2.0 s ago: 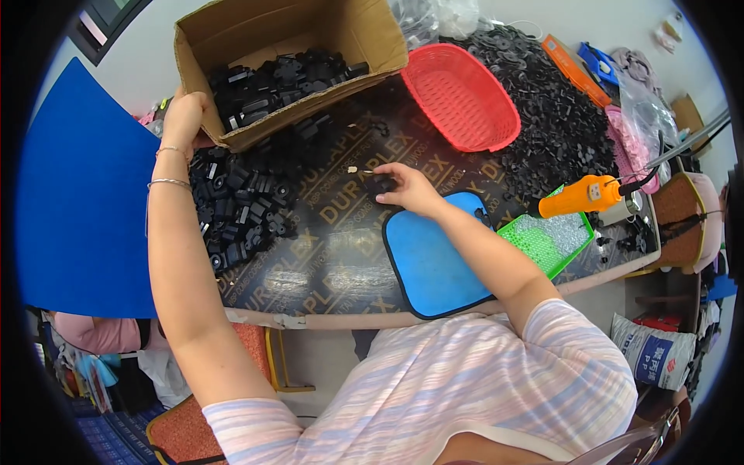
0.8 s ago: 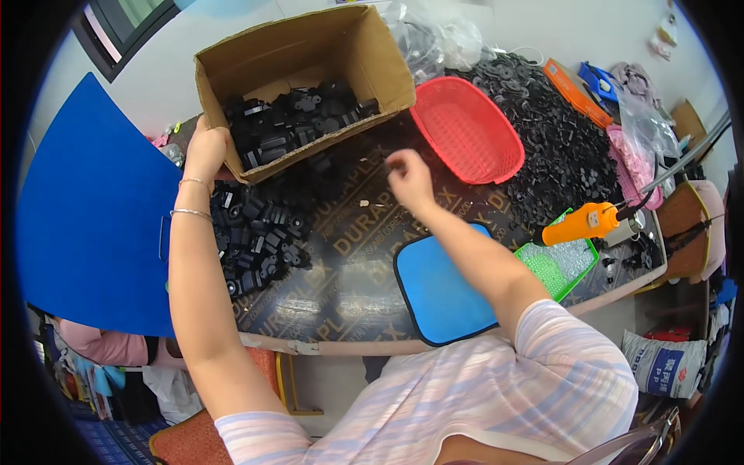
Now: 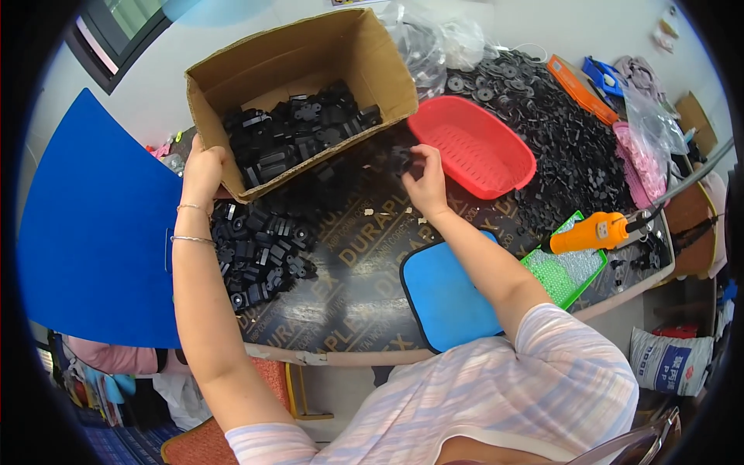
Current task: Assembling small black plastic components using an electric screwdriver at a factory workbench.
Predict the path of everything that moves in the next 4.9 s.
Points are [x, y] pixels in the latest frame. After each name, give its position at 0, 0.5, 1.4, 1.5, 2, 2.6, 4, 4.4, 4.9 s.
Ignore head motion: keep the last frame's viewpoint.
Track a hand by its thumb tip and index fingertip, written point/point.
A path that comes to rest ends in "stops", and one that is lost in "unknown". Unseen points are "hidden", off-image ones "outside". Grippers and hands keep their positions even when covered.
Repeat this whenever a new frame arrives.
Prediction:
open cardboard box of black parts: [300, 105] [305, 105] [310, 107] [310, 106] [319, 117] [322, 121] [520, 55] [525, 60] [513, 63]
red plastic basket: [472, 146] [476, 163] stops
black plastic housing: hidden hidden hidden hidden [326, 150] [343, 273] hidden hidden hidden
left hand: [222, 152]/[220, 131] [225, 153]/[222, 131] [231, 159]/[226, 139] [230, 159]/[226, 138] [243, 175]/[230, 149] [246, 178]/[228, 151] [426, 54]/[423, 41] [436, 45]/[416, 51] [411, 41]/[411, 50]
right hand: [408, 170]/[415, 148] [415, 180]/[432, 156] [358, 164]/[387, 146] [363, 163]/[384, 151] [340, 166]/[337, 139] [334, 267]/[330, 235] [541, 101]/[561, 104] [526, 118]/[544, 120] [576, 386]/[559, 369]

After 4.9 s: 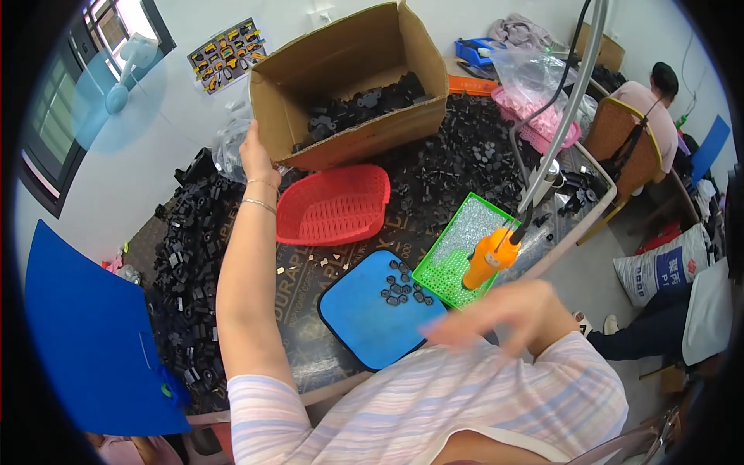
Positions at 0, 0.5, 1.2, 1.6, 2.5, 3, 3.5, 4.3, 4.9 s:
open cardboard box of black parts: [349, 91] [344, 148] stops
red plastic basket: [332, 206] [332, 206] [307, 251] [296, 292] [316, 218] [323, 218] stops
handful of black pronged caps: hidden hidden hidden [434, 155] [405, 219] [389, 277] stops
handful of black plastic housings: hidden hidden hidden hidden hidden hidden hidden [279, 314] [304, 343]
left hand: [260, 113]/[270, 116] [335, 216]/[317, 199] [315, 298]/[312, 294] [324, 329]/[323, 322] [337, 263]/[331, 245] [385, 316]/[366, 288] [275, 283]/[248, 264] [293, 325]/[283, 315] [296, 316]/[283, 300]
right hand: [507, 364]/[468, 355] [481, 186]/[484, 161] [427, 189]/[441, 142] [430, 184]/[430, 156] [399, 218]/[390, 209] [388, 243]/[375, 240] [529, 247]/[530, 241] [402, 331]/[399, 327] [397, 325]/[388, 313]

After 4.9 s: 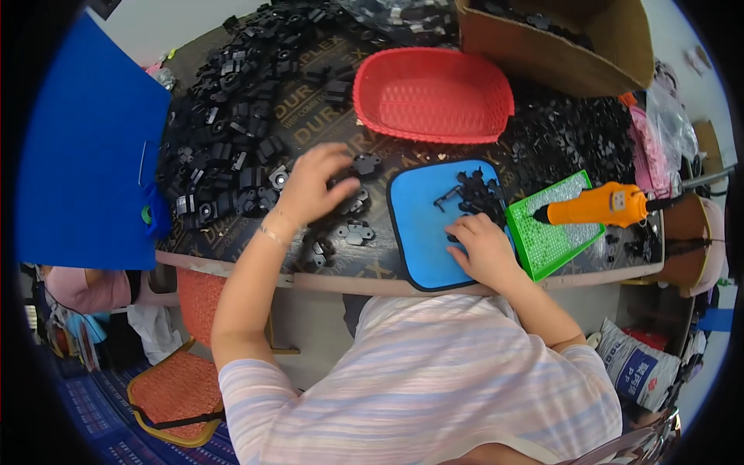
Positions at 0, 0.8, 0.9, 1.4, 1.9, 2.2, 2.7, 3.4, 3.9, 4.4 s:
black plastic housing: hidden hidden hidden hidden [413, 254] [411, 244] [417, 253] [431, 261] [455, 262] [454, 261]
black pronged cap: hidden hidden [444, 249] [437, 255] [453, 256] [458, 253] [457, 254] [462, 255] [471, 240] [465, 254]
left hand: [353, 185]/[346, 159] [334, 89]/[331, 69] [331, 93]/[329, 79] [329, 113]/[317, 122] [421, 227]/[427, 215] [394, 259]/[388, 228] [416, 275]/[413, 229] [443, 280]/[428, 249] [441, 276]/[444, 244] [441, 271]/[443, 249]
right hand: [455, 250]/[453, 232] [455, 259]/[446, 247] [451, 257]/[443, 246] [456, 269]/[456, 249] [460, 266]/[459, 256] [469, 261]/[466, 248] [469, 259]/[464, 249] [474, 260]/[469, 243] [481, 243]/[475, 230] [469, 249]/[462, 242]

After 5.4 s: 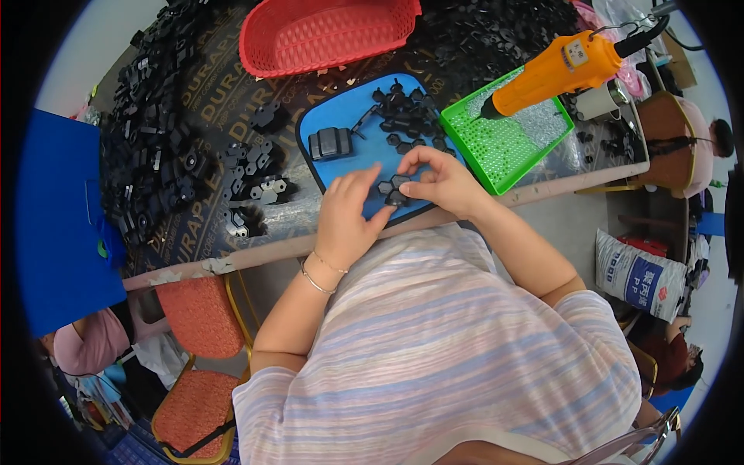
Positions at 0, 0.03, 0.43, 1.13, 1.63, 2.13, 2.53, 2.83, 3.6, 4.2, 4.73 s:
black plastic housing: [396, 195] [397, 194] [400, 188] [423, 179] stops
black plastic housing: [330, 143] [330, 143] [330, 143] [334, 149] [353, 184] [355, 179] [353, 182] [349, 184] [333, 174] [327, 169] [340, 178]
black pronged cap: [364, 121] [364, 121] [364, 121] [364, 121] [360, 130] [356, 151] [351, 170] [349, 179] [360, 133] [359, 160] [350, 173]
left hand: [389, 209]/[383, 178] [389, 211]/[384, 178] [388, 204]/[384, 176] [329, 173]/[319, 135] [357, 196]/[336, 170] [360, 202]/[343, 172] [360, 201]/[341, 172] [361, 201]/[345, 169] [347, 192]/[322, 163] [342, 183]/[313, 160] [368, 190]/[329, 167]
right hand: [403, 191]/[402, 173] [403, 191]/[402, 173] [407, 218]/[403, 161] [393, 153]/[387, 127] [369, 137]/[349, 124] [376, 166]/[347, 143] [378, 169]/[350, 159] [379, 176]/[355, 171] [379, 167]/[358, 112] [362, 201]/[357, 130] [349, 220]/[344, 147]

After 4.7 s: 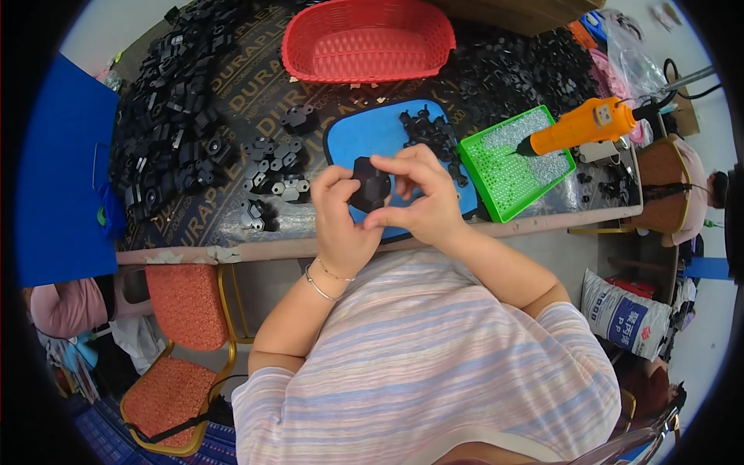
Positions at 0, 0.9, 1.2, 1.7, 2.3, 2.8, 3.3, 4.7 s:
black plastic housing: [366, 186] [394, 185] [391, 195] stops
black plastic housing: hidden hidden hidden hidden [283, 158] [333, 155] [363, 168] [351, 166]
black pronged cap: hidden hidden hidden [417, 131] [393, 143] [402, 126] [387, 145] [404, 130]
left hand: [386, 202]/[357, 175] [394, 214]/[402, 189] [350, 214]/[345, 186] [307, 198]/[287, 186] [300, 164]/[281, 143] [342, 171]/[343, 133] [381, 193]/[357, 129] [369, 186]/[342, 130]
right hand: [368, 226]/[375, 158] [429, 152]/[423, 138] [423, 151]/[415, 138] [416, 147]/[416, 132] [400, 151]/[393, 137] [402, 149]/[391, 117] [401, 167]/[382, 129] [409, 159]/[400, 114]

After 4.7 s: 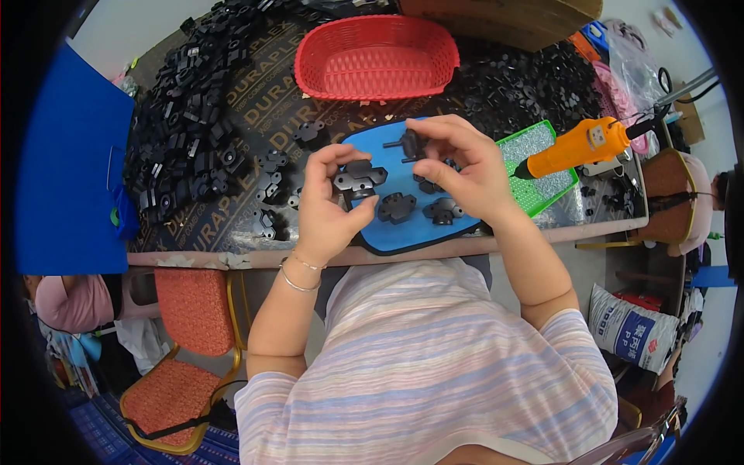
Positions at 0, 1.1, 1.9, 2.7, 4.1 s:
black plastic housing: [359, 179] [356, 168] [377, 191] [381, 185] hidden
black pronged cap: [409, 145] [390, 158] hidden hidden hidden
left hand: [377, 199]/[351, 145] [337, 174]/[339, 140] [359, 180]/[360, 156] [362, 166]/[352, 142] [358, 148]/[383, 133]
right hand: [414, 173]/[406, 130] [394, 186]/[389, 142] [370, 222]/[370, 160] [427, 192]/[432, 175] [416, 192]/[390, 186]

